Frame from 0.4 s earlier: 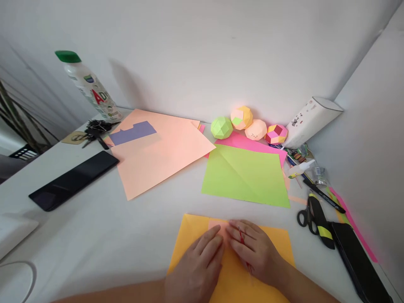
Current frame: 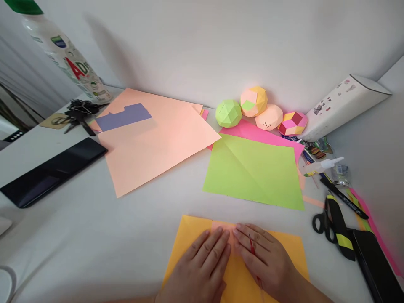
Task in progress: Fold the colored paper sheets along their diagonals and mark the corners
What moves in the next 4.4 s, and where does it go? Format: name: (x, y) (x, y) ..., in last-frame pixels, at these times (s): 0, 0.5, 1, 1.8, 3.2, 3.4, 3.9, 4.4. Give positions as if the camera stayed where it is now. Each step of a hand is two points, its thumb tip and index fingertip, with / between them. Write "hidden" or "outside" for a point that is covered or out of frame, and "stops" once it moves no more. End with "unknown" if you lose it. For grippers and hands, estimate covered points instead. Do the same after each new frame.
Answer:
red pen refill: (254, 252) (252, 254) (252, 254) (252, 255) (256, 259) (281, 252) (272, 247) (270, 246)
left hand: (226, 276)/(232, 246) (229, 282)/(231, 244) (229, 281)/(231, 243) (229, 282)/(231, 244) (230, 285)/(234, 246) (232, 291)/(232, 251) (233, 294)/(243, 247) (234, 292)/(242, 246)
right hand: (249, 255)/(232, 245) (247, 258)/(231, 247) (247, 260)/(232, 249) (247, 259)/(232, 250) (247, 259)/(234, 250) (266, 241)/(247, 237) (247, 228)/(253, 238) (247, 230)/(256, 242)

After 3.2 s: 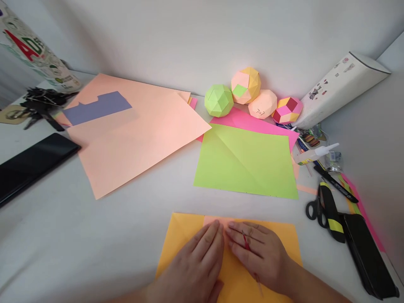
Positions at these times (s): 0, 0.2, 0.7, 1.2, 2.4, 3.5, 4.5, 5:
yellow-orange paper sheet: (230, 265) (230, 265) (230, 265) (230, 265) (230, 265) (230, 265) (235, 276) (235, 268)
small peach paper rectangle: (219, 224) (221, 228) (220, 225) (220, 225) (220, 225) (221, 230) (218, 258) (217, 250)
red pen refill: (250, 252) (275, 244) (266, 238) (265, 237) (264, 237) (275, 217) (298, 248) (309, 248)
left hand: (224, 278)/(228, 239) (226, 284)/(226, 244) (227, 286)/(237, 239) (229, 285)/(236, 239) (222, 284)/(236, 239) (229, 293)/(234, 247) outside/(237, 275) outside/(234, 258)
right hand: (241, 252)/(227, 244) (260, 234)/(240, 231) (240, 221)/(246, 230) (241, 223)/(250, 234) (242, 223)/(250, 233) (256, 204)/(256, 208) (282, 254)/(282, 228) (292, 244)/(290, 233)

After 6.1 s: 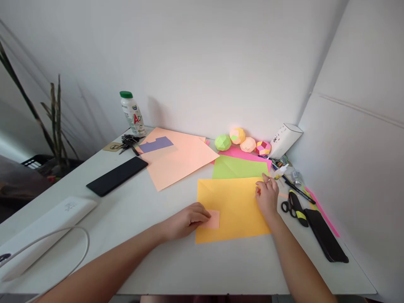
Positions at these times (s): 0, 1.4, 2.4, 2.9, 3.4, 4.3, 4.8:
small peach paper rectangle: (210, 220) (198, 226) stops
left hand: (207, 221)/(211, 227) (193, 225)/(197, 221) (192, 231)/(193, 223) stops
right hand: (255, 187)/(253, 188) (211, 239)/(204, 237) stops

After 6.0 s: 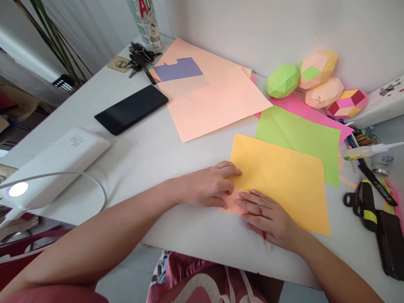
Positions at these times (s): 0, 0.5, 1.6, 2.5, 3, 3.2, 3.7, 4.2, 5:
small peach paper rectangle: (230, 201) (231, 200) (243, 204) (242, 203) (242, 202) (243, 203) (244, 205) (242, 198) (247, 201)
red pen refill: (263, 228) (263, 227) (285, 239) (279, 238) (278, 238) (278, 238) (317, 207) (283, 198) (301, 200)
left hand: (226, 203)/(226, 198) (226, 203)/(227, 198) (233, 211)/(240, 218) (232, 212)/(246, 217) (232, 212)/(246, 217) (230, 211)/(246, 217) (237, 208)/(234, 216) (238, 198)/(252, 193) (245, 195)/(243, 192)
right hand: (249, 221)/(240, 218) (249, 221)/(240, 219) (271, 222)/(256, 222) (260, 224)/(262, 230) (259, 225)/(264, 232) (259, 226)/(264, 233) (294, 193)/(285, 191) (276, 189)/(265, 181) (295, 190)/(281, 185)

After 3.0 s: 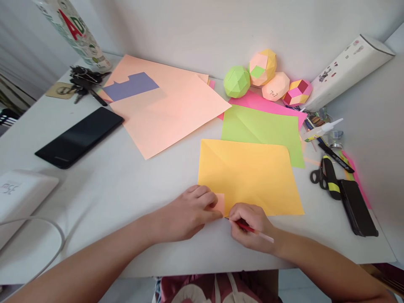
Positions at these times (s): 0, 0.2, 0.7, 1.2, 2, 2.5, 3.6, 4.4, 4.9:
small peach paper rectangle: (217, 204) (217, 204) (216, 206) (216, 200) (219, 202) (234, 201) (236, 199) stops
red pen refill: (251, 230) (251, 230) (279, 192) (255, 189) (267, 188) (265, 203) stops
left hand: (207, 216)/(223, 217) (206, 215)/(222, 217) (209, 211)/(208, 220) (212, 201)/(225, 192) (217, 197)/(213, 194) (236, 199)/(229, 195) (227, 197)/(226, 206) stops
right hand: (235, 222)/(238, 228) (235, 223)/(238, 229) (258, 184)/(250, 183) (246, 183)/(235, 177) (259, 181)/(248, 178) (245, 202)/(251, 199) (247, 198)/(249, 201) stops

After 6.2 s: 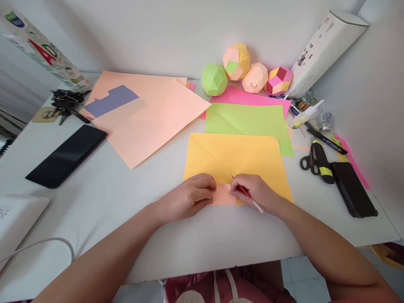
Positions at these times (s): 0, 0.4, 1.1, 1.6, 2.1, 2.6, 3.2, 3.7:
red pen refill: (247, 194) (247, 194) (247, 195) (245, 195) (246, 196) (246, 196) (277, 202) (263, 217)
left hand: (211, 196)/(212, 206) (212, 195)/(211, 206) (211, 195)/(211, 206) (211, 195)/(212, 205) (213, 196)/(214, 205) (213, 198)/(223, 207) (213, 204)/(231, 205) (215, 206)/(233, 206)
right hand: (232, 191)/(235, 194) (232, 190)/(234, 195) (234, 190)/(234, 195) (233, 190)/(233, 196) (232, 190)/(233, 198) (234, 191)/(235, 197) (261, 188)/(247, 196) (247, 210)/(252, 213)

